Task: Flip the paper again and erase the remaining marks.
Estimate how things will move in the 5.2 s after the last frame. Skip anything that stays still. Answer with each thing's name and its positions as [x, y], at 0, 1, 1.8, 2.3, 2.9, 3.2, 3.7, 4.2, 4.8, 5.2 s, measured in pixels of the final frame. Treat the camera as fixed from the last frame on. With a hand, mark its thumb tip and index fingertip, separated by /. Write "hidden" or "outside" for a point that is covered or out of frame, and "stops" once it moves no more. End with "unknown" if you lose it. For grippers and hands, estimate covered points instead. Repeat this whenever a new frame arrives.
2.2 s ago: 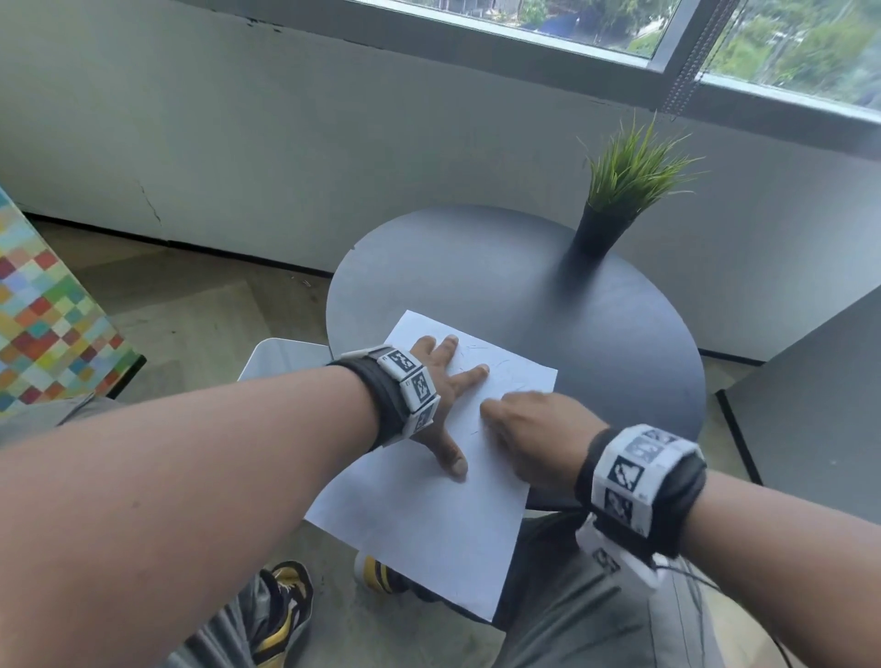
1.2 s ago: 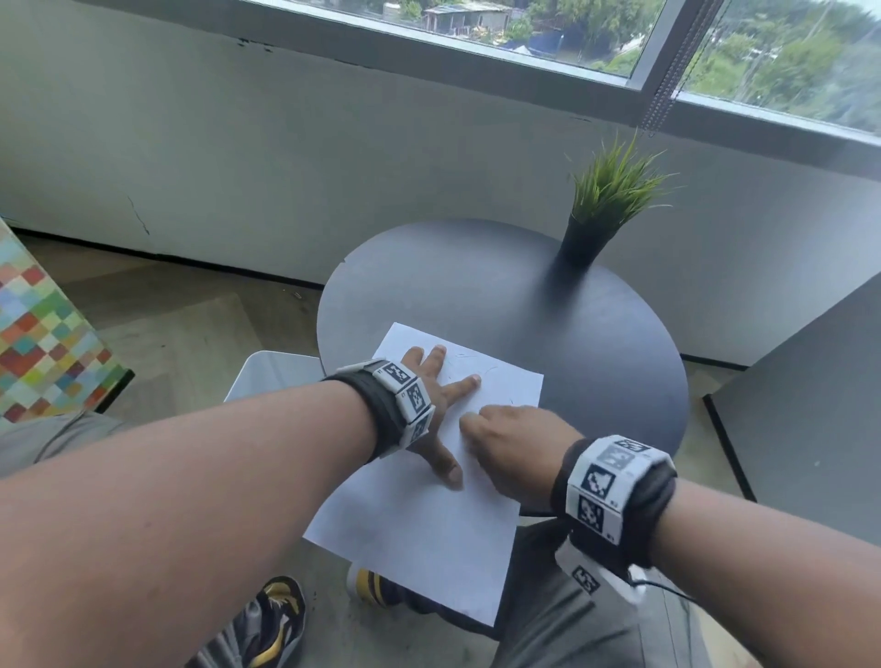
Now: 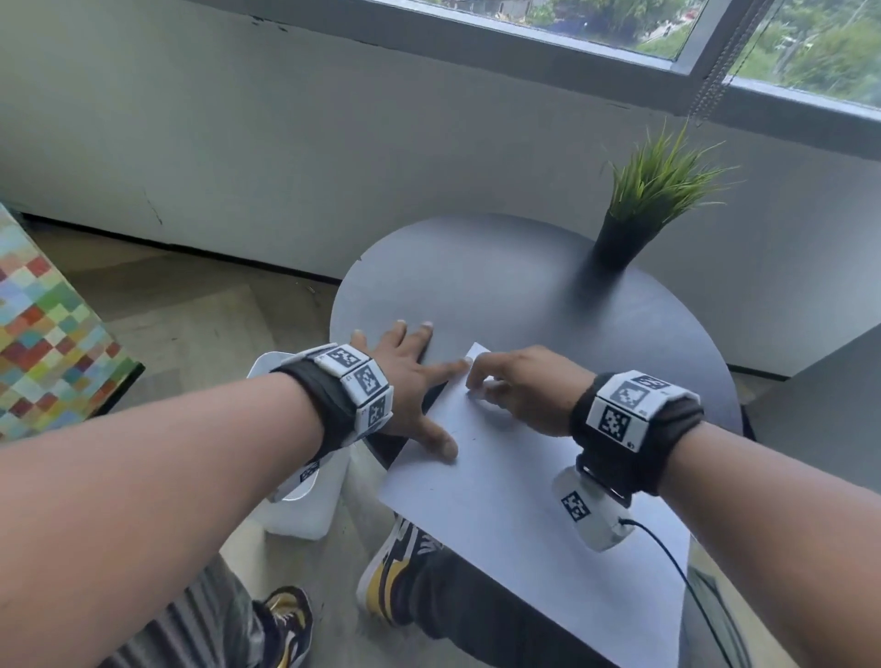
white sheet of paper: [537, 496] [539, 500] [541, 504] [540, 507] [540, 506] [542, 508] [540, 503] [558, 495] stops
small white eraser: [475, 391] hidden hidden hidden hidden hidden hidden hidden hidden [483, 466]
left hand: [461, 456]/[468, 357] [464, 467]/[472, 350] [453, 478]/[469, 366] [455, 480]/[471, 360] [454, 478]/[471, 359] [453, 479]/[470, 359] [454, 480]/[470, 361] [460, 490]/[462, 369] stops
right hand: [476, 390]/[469, 388] [471, 395]/[454, 397] [473, 403]/[449, 396] [456, 442]/[441, 447] [473, 432]/[459, 428] [477, 429]/[467, 425] [485, 414]/[490, 410] [459, 457]/[455, 448] [447, 459]/[437, 453] [486, 458]/[489, 457]

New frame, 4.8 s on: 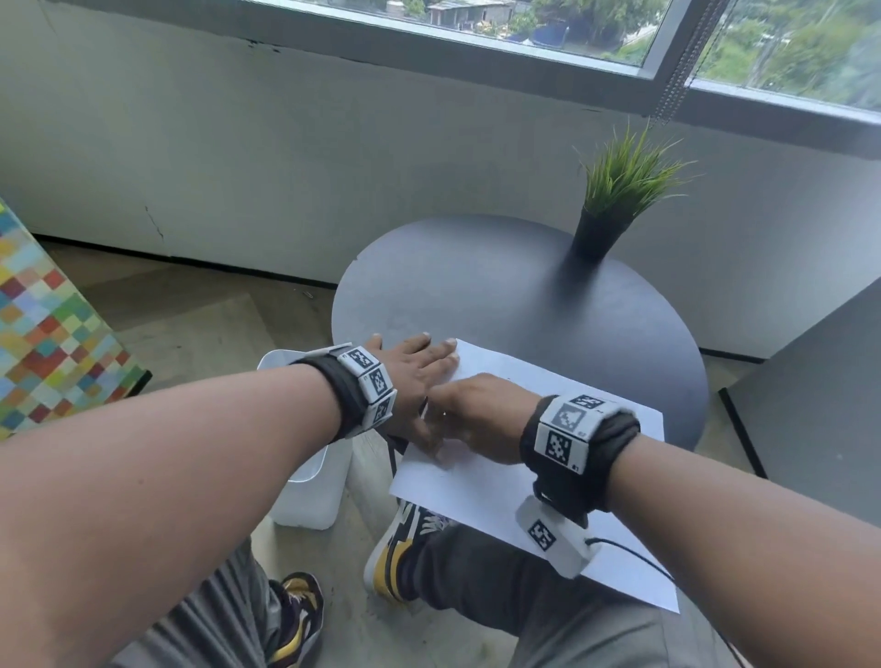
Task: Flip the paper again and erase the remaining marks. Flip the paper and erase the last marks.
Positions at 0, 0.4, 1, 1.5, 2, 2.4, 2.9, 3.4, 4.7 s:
white sheet of paper: [542, 459] [541, 461] [534, 455] [536, 435] [495, 334] [504, 259] [466, 268] [438, 390] [471, 451]
small white eraser: hidden [473, 431] [551, 399] [616, 393] [567, 387] [567, 387] [567, 387] [557, 394] [466, 367]
left hand: [449, 458]/[454, 353] [451, 461]/[453, 353] [451, 433]/[397, 434] [399, 429]/[394, 438] [442, 194]/[446, 208] [459, 202]/[451, 215] [401, 245]/[394, 258] [374, 375]/[351, 364] [452, 441]/[454, 346]
right hand: [442, 430]/[434, 426] [477, 427]/[480, 427] [542, 389]/[550, 392] [626, 389]/[627, 368] [578, 311]/[590, 300] [606, 239]/[598, 263] [572, 274]/[579, 270] [550, 394]/[549, 376] [470, 368]/[462, 365]

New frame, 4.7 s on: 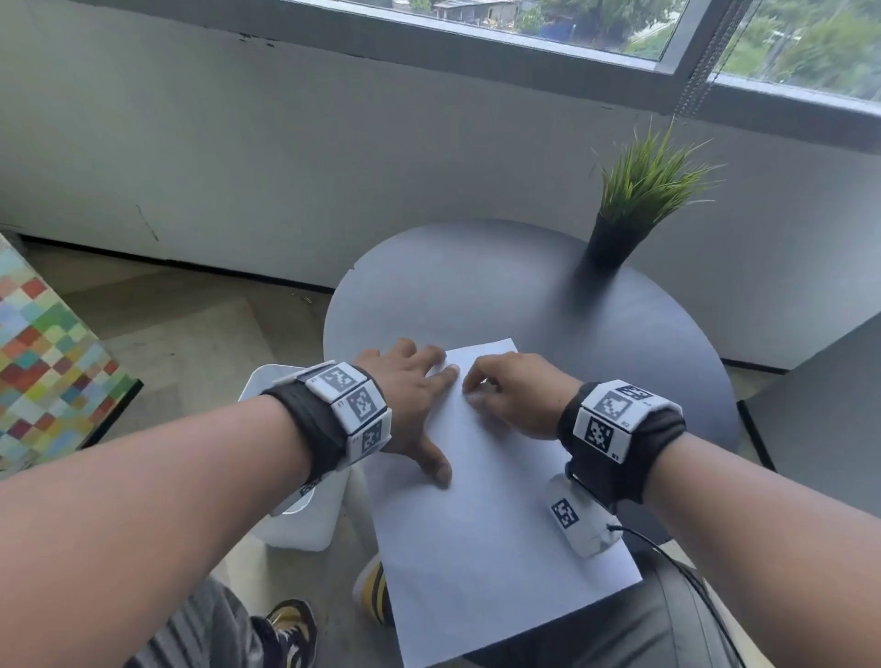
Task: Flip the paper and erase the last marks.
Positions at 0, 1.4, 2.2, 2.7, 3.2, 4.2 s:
white sheet of paper: [475, 489] [464, 490] [449, 483] [444, 487] [444, 486] [433, 482]
left hand: [453, 480]/[456, 368] [435, 493]/[453, 366] [463, 494]/[458, 392] [459, 499]/[467, 376] [455, 499]/[471, 379] [442, 494]/[469, 369]
right hand: [474, 394]/[465, 390] [475, 422]/[463, 415] [496, 424]/[492, 412] [480, 443]/[482, 435] [491, 415]/[496, 405] [476, 437]/[472, 430]

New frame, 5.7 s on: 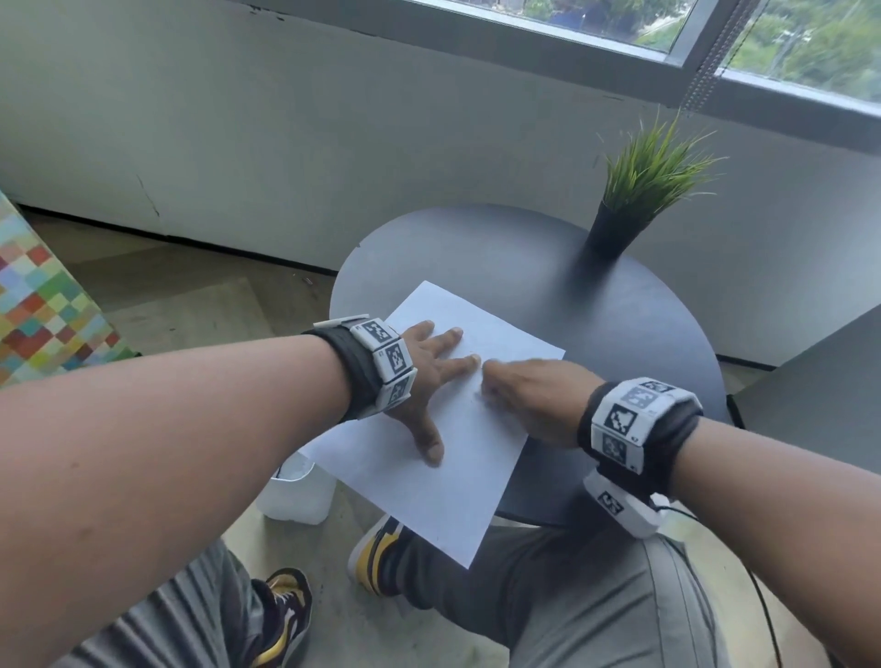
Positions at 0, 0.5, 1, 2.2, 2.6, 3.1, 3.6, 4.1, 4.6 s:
white sheet of paper: [436, 413] [438, 414] [439, 415] [455, 380] [453, 376] [443, 392] [436, 407] [487, 291] [489, 276]
small white eraser: hidden hidden hidden hidden hidden [565, 385] [584, 388] stops
left hand: [437, 459]/[476, 352] [446, 466]/[491, 368] [447, 468]/[490, 369] [470, 470]/[483, 366] [470, 467]/[484, 363] [476, 475]/[479, 384] [378, 362]/[331, 370] [390, 288]/[405, 286] [392, 285]/[406, 284]
right hand: [497, 400]/[494, 391] [503, 427]/[511, 424] [490, 432]/[492, 425] [495, 470]/[494, 467] [503, 444]/[511, 440] [571, 383]/[576, 385] [514, 476]/[490, 430] [621, 306]/[637, 278] [609, 279]/[605, 290]

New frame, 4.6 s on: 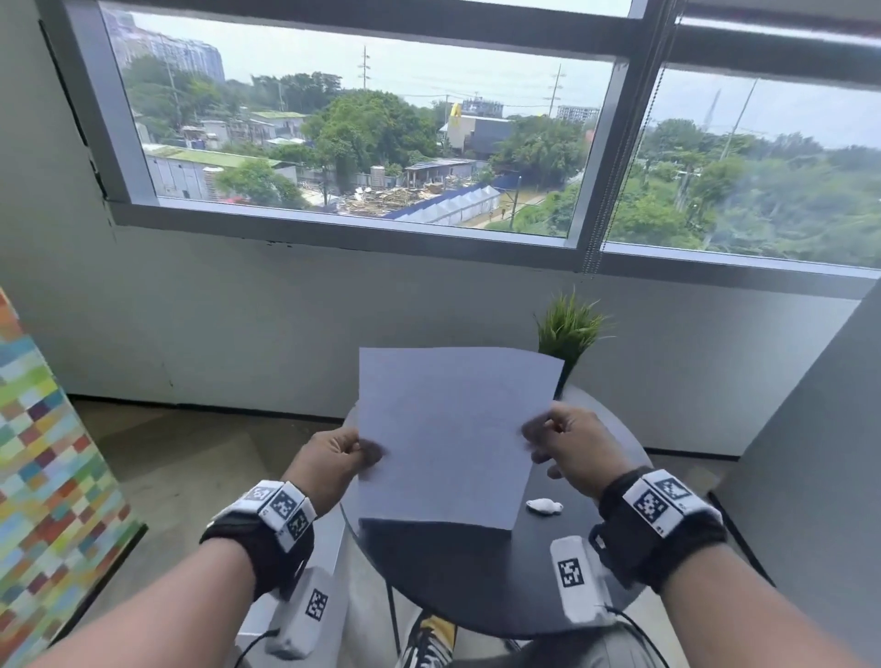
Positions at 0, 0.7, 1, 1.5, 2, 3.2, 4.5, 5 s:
white sheet of paper: [449, 434] [441, 432] [438, 499] [441, 500] [445, 519] [441, 511] [440, 521] [445, 519]
small white eraser: [545, 505] [545, 505] [534, 493] [473, 476] [455, 469] [443, 521] hidden [486, 511]
left hand: [383, 446]/[392, 447] [377, 455]/[380, 459] [381, 494]/[366, 467] [428, 531]/[430, 463] [444, 527]/[444, 463] [432, 522]/[447, 448] [440, 548]/[451, 465] [461, 550]/[449, 471]
right hand: [527, 428]/[526, 435] [533, 495]/[532, 476] [530, 488]/[548, 491] [473, 473]/[482, 474] [459, 468]/[462, 465] [453, 520]/[459, 516] [467, 536]/[465, 532] [486, 509]/[503, 505]

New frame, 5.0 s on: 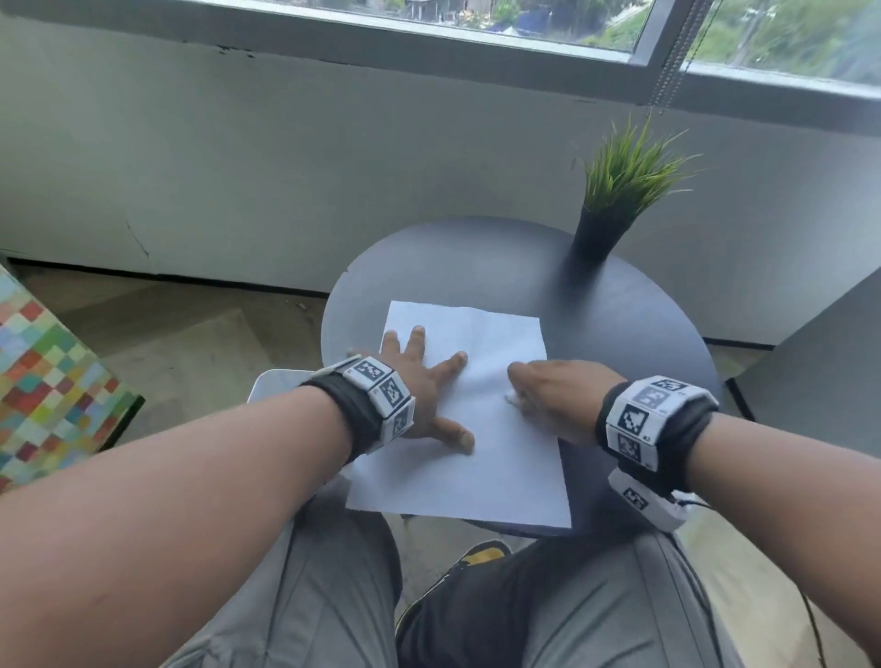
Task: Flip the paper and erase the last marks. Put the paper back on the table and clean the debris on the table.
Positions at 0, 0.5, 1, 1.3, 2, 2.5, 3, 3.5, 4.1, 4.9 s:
white sheet of paper: [461, 406] [497, 447] [495, 444] [497, 447] [500, 447] [499, 448] [500, 448] [501, 438] [475, 438] [513, 295]
small white eraser: [513, 399] [512, 418] [482, 376] [465, 366] [499, 378] [507, 382] [514, 387] [507, 436] [642, 390] [642, 390]
left hand: [481, 442]/[466, 352] [470, 427]/[463, 354] [469, 452]/[458, 344] [470, 452]/[456, 344] [473, 455]/[472, 352] [471, 461]/[472, 353] [472, 460]/[471, 354] [476, 460]/[464, 354] [403, 445]/[346, 485] [394, 278]/[399, 289]
right hand: [512, 397]/[534, 393] [523, 411]/[520, 407] [485, 374]/[498, 369] [470, 366]/[479, 355] [503, 380]/[520, 374] [475, 427]/[477, 413] [516, 387]/[538, 387] [512, 433]/[534, 431] [545, 416]/[561, 384] [616, 294]/[625, 304]

